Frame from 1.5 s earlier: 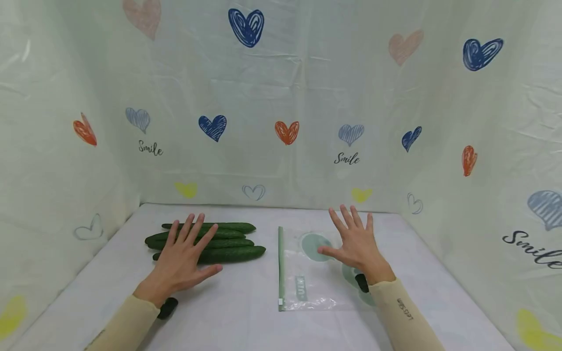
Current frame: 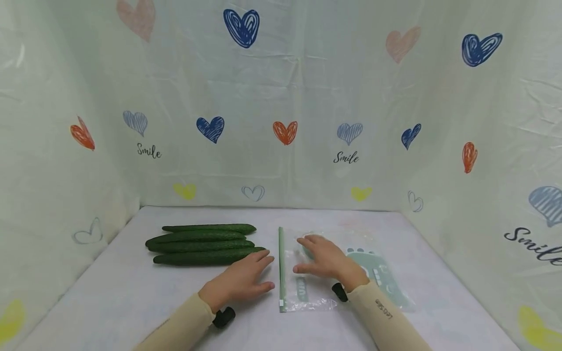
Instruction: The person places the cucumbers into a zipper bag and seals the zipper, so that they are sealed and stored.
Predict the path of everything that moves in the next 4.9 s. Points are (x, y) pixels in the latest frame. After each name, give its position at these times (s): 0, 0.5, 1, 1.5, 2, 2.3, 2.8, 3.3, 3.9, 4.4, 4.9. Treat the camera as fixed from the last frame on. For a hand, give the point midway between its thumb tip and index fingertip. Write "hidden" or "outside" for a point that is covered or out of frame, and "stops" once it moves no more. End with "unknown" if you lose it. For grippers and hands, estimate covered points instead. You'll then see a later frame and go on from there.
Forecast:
left hand: (269, 273) (272, 277) (276, 281) (279, 280) stops
right hand: (293, 257) (290, 266) (290, 272) (290, 271) (290, 273) (291, 273) (300, 276) (296, 271) (295, 264) (296, 267) (297, 260)

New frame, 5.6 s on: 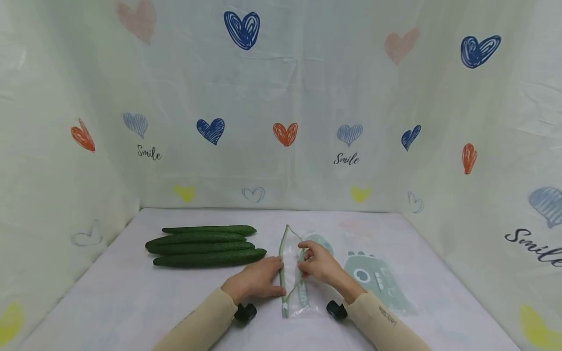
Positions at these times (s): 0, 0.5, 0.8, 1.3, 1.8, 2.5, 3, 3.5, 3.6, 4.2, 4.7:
left hand: (282, 281) (281, 281) (281, 280) (282, 281) (284, 277) (275, 272) (237, 262) (222, 263) (220, 263) (211, 265) (208, 266)

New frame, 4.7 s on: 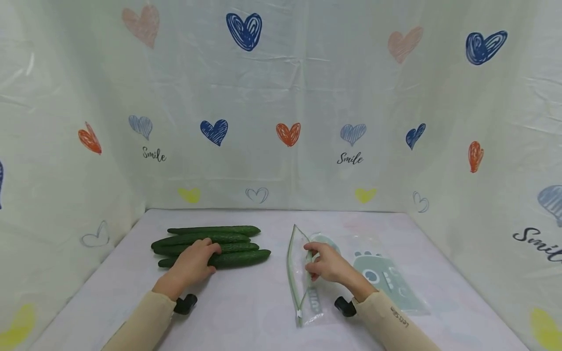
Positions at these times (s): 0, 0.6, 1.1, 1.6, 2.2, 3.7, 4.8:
dark green cucumber: (215, 260) (214, 265) (213, 266) (214, 265) (231, 261) (276, 258) (276, 260)
left hand: (212, 266) (211, 271) (207, 273) (209, 271) (228, 266) (279, 261) (266, 265)

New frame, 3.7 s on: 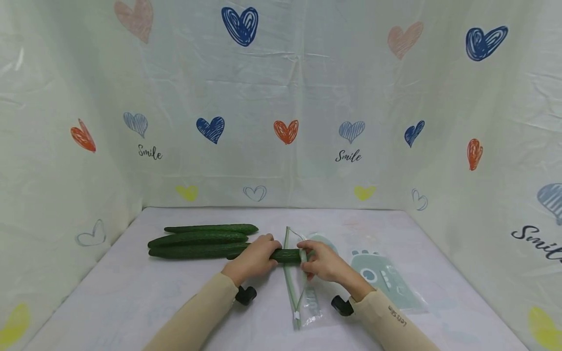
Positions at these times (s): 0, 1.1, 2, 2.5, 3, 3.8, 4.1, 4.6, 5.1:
dark green cucumber: (274, 256) (274, 259) (289, 256) (300, 255) (299, 257) (295, 255) (297, 253) (312, 251) (312, 253)
left hand: (277, 259) (263, 264) (271, 258) (284, 257) (277, 261) (266, 259) (268, 255) (285, 253) (280, 256)

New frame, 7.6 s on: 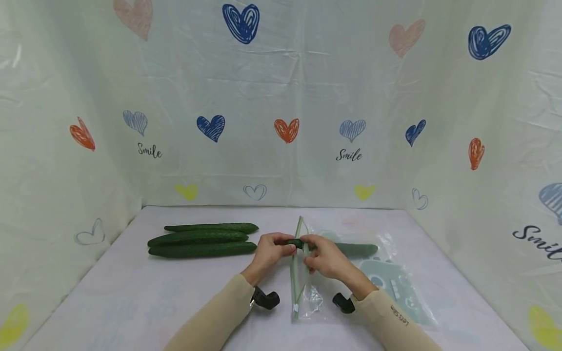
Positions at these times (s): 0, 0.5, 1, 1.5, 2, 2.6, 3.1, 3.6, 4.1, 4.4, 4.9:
dark green cucumber: (327, 249) (333, 247) (334, 250) (336, 250) (340, 251) (341, 250) (330, 251) stops
left hand: (293, 246) (299, 244) (298, 247) (299, 247) (295, 250) (291, 250) (294, 253) (286, 243) (277, 252) (267, 254) (228, 252)

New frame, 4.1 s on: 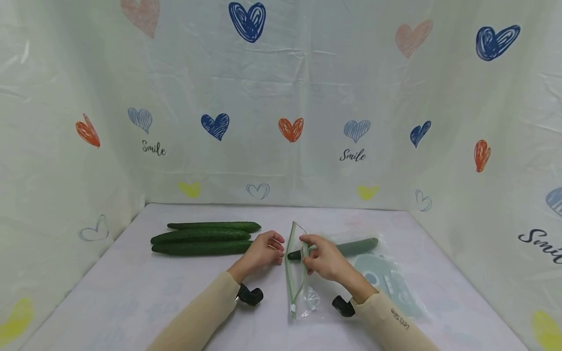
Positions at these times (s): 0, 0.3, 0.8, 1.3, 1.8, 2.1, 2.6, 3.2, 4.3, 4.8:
dark green cucumber: (206, 248) (206, 248) (206, 248) (206, 248) (206, 249) (207, 251) (206, 252) (218, 250) (261, 257) (276, 261)
left hand: (280, 251) (270, 253) (231, 251) (195, 252) (182, 254) (183, 255) (184, 258) (198, 255) (239, 262) (254, 264)

